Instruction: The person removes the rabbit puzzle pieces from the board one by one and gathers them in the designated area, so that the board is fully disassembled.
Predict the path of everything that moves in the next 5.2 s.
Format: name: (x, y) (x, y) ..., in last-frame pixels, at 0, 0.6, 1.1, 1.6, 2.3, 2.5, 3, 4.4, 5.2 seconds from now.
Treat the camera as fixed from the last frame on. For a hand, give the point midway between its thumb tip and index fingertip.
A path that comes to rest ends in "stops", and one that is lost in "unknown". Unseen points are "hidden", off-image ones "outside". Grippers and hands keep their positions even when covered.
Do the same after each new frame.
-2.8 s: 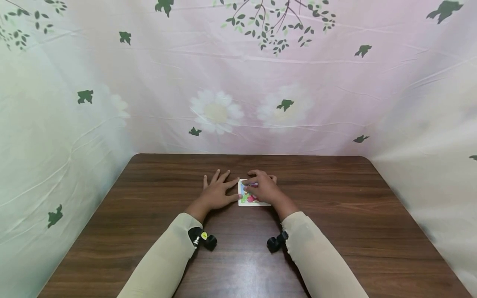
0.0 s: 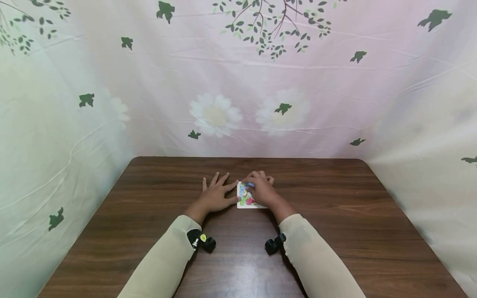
blue and green corner puzzle piece: (245, 185) (255, 182) (270, 183) (271, 187) (271, 188) (271, 188) (272, 189) hidden (273, 186)
right hand: (246, 187) (260, 182) (277, 185) (278, 188) (278, 190) (278, 190) (278, 187) (250, 185) (248, 190)

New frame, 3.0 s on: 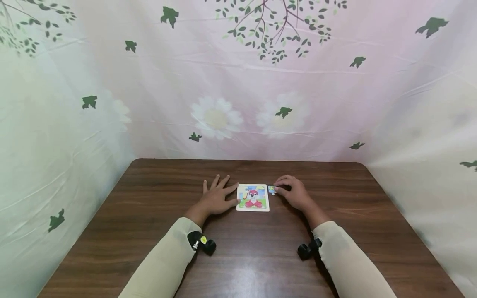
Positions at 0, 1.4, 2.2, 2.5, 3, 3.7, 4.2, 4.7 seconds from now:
right hand: (278, 189) (250, 186) (248, 192) stops

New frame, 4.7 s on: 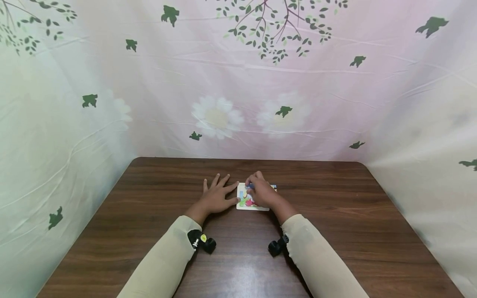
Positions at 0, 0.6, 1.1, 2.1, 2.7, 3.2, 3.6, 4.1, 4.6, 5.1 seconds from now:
blue and pink edge puzzle piece: (250, 187) (252, 186) (252, 188) (252, 187) (252, 189) (253, 190) (253, 190) (269, 186) (283, 186) (285, 187)
right hand: (249, 190) (251, 188) (258, 186) (257, 190) (256, 191) (257, 191) (257, 192) (274, 188) (289, 188) (292, 190)

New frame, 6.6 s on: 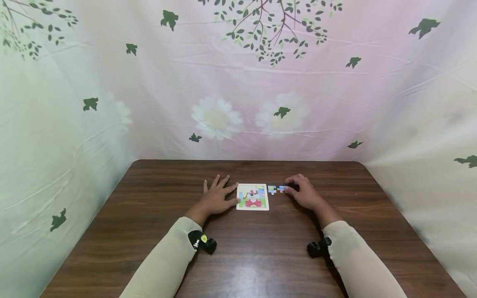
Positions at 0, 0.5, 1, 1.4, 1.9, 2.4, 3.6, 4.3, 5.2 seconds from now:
blue and yellow corner puzzle piece: (261, 190) (261, 190) (261, 190) (261, 190) (261, 190) (261, 190) (260, 187) (270, 186) (288, 186)
right hand: (289, 187) (278, 186) (265, 191) (261, 192) (261, 193) (260, 193) (264, 187) (275, 187) (296, 187)

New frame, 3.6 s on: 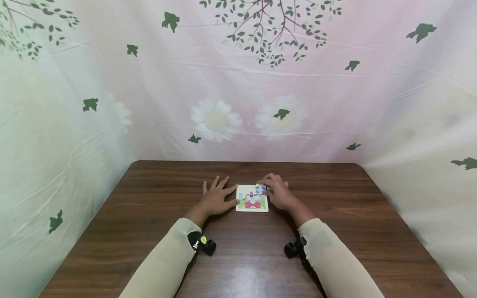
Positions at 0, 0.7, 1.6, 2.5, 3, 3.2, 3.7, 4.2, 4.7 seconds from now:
blue and yellow corner puzzle piece: (260, 189) (269, 187) (288, 187) (294, 191) stops
right hand: (263, 189) (275, 188) (296, 188) (303, 193) (302, 190) (302, 191) (302, 192) (302, 189) (292, 185)

